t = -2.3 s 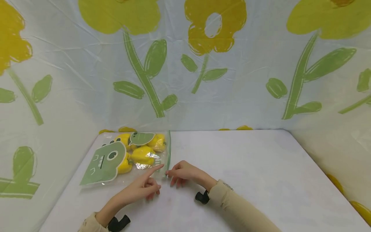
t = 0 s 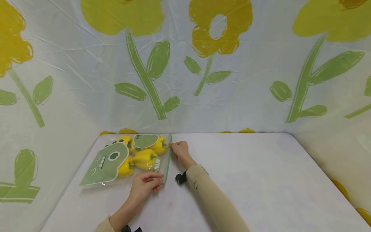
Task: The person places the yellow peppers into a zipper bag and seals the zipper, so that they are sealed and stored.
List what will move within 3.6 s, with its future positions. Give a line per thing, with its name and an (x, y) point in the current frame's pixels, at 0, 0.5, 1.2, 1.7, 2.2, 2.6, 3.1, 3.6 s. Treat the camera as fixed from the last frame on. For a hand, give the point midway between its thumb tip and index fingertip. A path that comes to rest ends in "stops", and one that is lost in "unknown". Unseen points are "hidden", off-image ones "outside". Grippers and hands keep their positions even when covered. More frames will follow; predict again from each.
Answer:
dinosaur zipper bag of yellow peppers: (131, 160) (133, 159) (135, 159) (135, 159) (135, 160) (135, 159) (158, 160) hidden
left hand: (163, 179) (164, 182) (167, 180) (159, 180) (100, 156) (101, 161) (128, 164) unknown
right hand: (171, 148) (176, 137) (175, 152) (176, 156) (176, 156) (176, 156) (198, 154) unknown

